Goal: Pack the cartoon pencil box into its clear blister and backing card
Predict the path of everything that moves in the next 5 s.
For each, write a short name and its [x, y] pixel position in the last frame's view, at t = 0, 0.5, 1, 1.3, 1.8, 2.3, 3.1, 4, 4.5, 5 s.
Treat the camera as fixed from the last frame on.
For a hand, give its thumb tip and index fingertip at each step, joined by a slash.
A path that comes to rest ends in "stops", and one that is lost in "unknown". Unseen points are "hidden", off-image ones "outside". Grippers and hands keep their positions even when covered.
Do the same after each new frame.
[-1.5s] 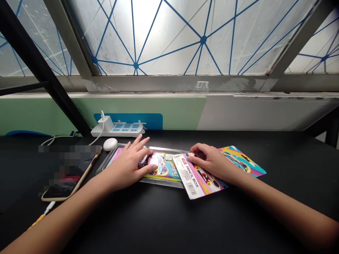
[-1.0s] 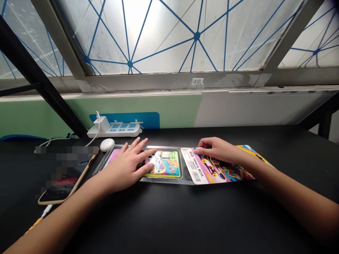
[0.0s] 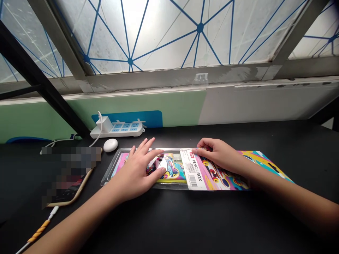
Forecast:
colorful cartoon backing card: [230, 171] [231, 172] [232, 168] [221, 166] [179, 169] [185, 166] [185, 168] [184, 158] [181, 168] [182, 177]
clear plastic blister: [152, 168] [160, 171] [171, 169] [167, 169] hidden hidden hidden [181, 150] [179, 157] [180, 163]
green cartoon pencil box: [151, 168] [159, 170] [170, 168] [165, 168] hidden hidden hidden [179, 146] [177, 154] [178, 160]
left hand: [164, 168]/[164, 153] [144, 140]/[151, 143] [130, 136]/[141, 135] [124, 135]/[139, 134] [129, 136]/[134, 133] [140, 154]/[138, 134] [141, 147]/[142, 139] [126, 132]/[134, 146] [149, 159]/[154, 147] [153, 176]/[158, 151]
right hand: [191, 151]/[199, 155] [194, 152]/[203, 157] [200, 151]/[204, 152] [186, 149]/[188, 144] [144, 159]/[150, 151] [209, 137]/[205, 143] [203, 148]/[207, 154] [211, 156]/[228, 155] [212, 165]/[205, 153] [206, 176]/[193, 149]

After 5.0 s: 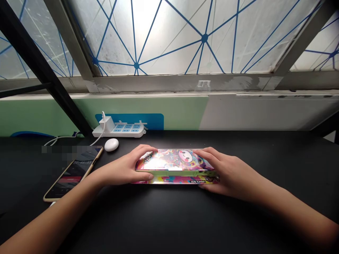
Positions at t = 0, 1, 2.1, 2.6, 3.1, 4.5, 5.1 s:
colorful cartoon backing card: [180, 181] [189, 164] [184, 159] [187, 161] [186, 160] [200, 162] [203, 165]
clear plastic blister: [179, 166] [188, 168] [183, 172] hidden hidden hidden [145, 150]
green cartoon pencil box: [177, 163] [186, 168] [182, 172] hidden hidden hidden hidden
left hand: [151, 178]/[158, 153] [152, 171]/[175, 161] [156, 170]/[160, 163] [162, 179]/[161, 156] [142, 155]/[145, 143] [153, 160]/[158, 147] [164, 179]/[167, 153]
right hand: [204, 181]/[193, 153] [200, 160]/[204, 151] [204, 173]/[195, 165] [196, 181]/[183, 163] [197, 183]/[183, 162] [197, 181]/[187, 158] [212, 182]/[195, 161]

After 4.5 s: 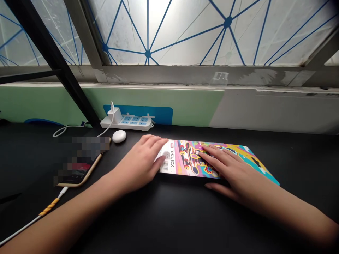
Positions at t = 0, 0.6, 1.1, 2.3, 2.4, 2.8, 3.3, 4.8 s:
colorful cartoon backing card: [212, 160] [215, 163] [222, 163] [210, 157] [209, 156] [236, 158] [234, 162] [218, 216]
clear plastic blister: hidden [154, 143] [161, 152] [148, 148] [147, 149] [173, 154] [163, 153] [172, 149]
green cartoon pencil box: hidden hidden [168, 159] [156, 153] [157, 153] [172, 153] [162, 153] [172, 148]
left hand: [164, 155]/[168, 142] [173, 174]/[177, 148] [165, 168]/[176, 150] [170, 172]/[161, 143] [170, 173]/[160, 143] [165, 160]/[156, 145] [180, 175]/[179, 148] [154, 144]/[155, 138]
right hand: [207, 179]/[198, 154] [224, 182]/[207, 159] [232, 187]/[216, 158] [170, 170]/[162, 152] [177, 170]/[166, 153] [206, 168]/[195, 155] [197, 169]/[184, 156] outside/[138, 249]

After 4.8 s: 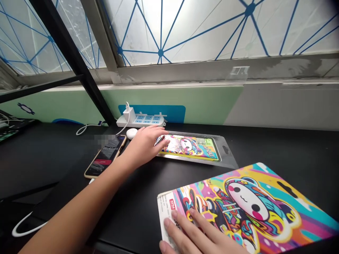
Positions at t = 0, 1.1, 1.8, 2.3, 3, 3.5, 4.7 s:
colorful cartoon backing card: [241, 215] [200, 176] [194, 158] stops
clear plastic blister: [190, 148] [192, 145] [192, 145] [196, 148] stops
green cartoon pencil box: [187, 147] [191, 145] [191, 145] [190, 144] [186, 143] [204, 185] [206, 186]
left hand: [169, 142]/[170, 136] [174, 146]/[175, 136] [174, 146]/[172, 135] [171, 143]/[166, 127] [169, 141]/[163, 130] [163, 189]/[171, 185] [162, 199]/[156, 148]
right hand: [177, 251]/[160, 239] [159, 188]/[155, 188] [205, 149]/[205, 139] [203, 149]/[206, 138] [207, 147]/[210, 138] [252, 197]/[244, 198] [247, 160]/[245, 167]

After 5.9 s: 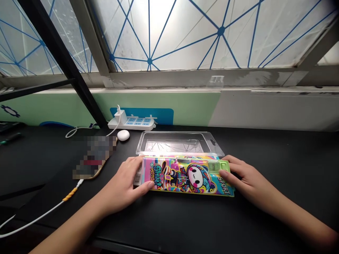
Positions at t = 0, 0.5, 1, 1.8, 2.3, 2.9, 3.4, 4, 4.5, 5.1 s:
green cartoon pencil box: [186, 176] [187, 174] [186, 173] [184, 173] [180, 173] [185, 173] [186, 173] [177, 132] [177, 138] [175, 139]
left hand: [152, 180]/[150, 160] [153, 187]/[153, 158] [150, 189]/[152, 159] [149, 189]/[147, 152] [146, 191]/[147, 155] [144, 179]/[148, 157] [151, 194]/[145, 151] [159, 139]/[151, 120] [157, 145]/[151, 130] [163, 152]/[162, 136]
right hand: [219, 169]/[222, 182] [217, 167]/[223, 177] [215, 165]/[217, 162] [180, 160]/[179, 161] [191, 188]/[190, 191] [226, 200]/[218, 172] [219, 189]/[218, 159] [200, 142]/[202, 126] [200, 147]/[199, 129] [196, 164]/[189, 158]

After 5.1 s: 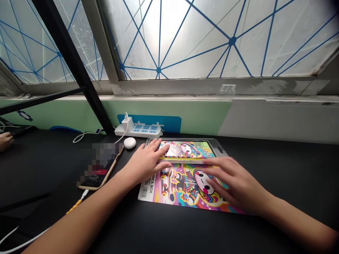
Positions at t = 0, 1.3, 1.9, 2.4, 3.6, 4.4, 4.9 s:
colorful cartoon backing card: [190, 186] [231, 206] [245, 179] [255, 181] [247, 186] [236, 182] [201, 177]
clear plastic blister: [185, 150] [177, 158] [174, 165] [180, 168] [204, 180] [178, 177] hidden
green cartoon pencil box: [184, 150] [174, 157] [169, 164] [173, 166] [189, 176] [178, 173] hidden
left hand: [171, 164]/[170, 146] [168, 152]/[167, 157] [170, 160]/[169, 158] [171, 164]/[170, 160] [185, 165]/[187, 167] [149, 140]/[164, 139] [147, 136]/[160, 139]
right hand: [209, 180]/[201, 173] [213, 174]/[226, 176] [215, 163]/[218, 162] [226, 165]/[237, 169] [217, 165]/[224, 168] [205, 163]/[205, 153] [169, 161]/[173, 149]

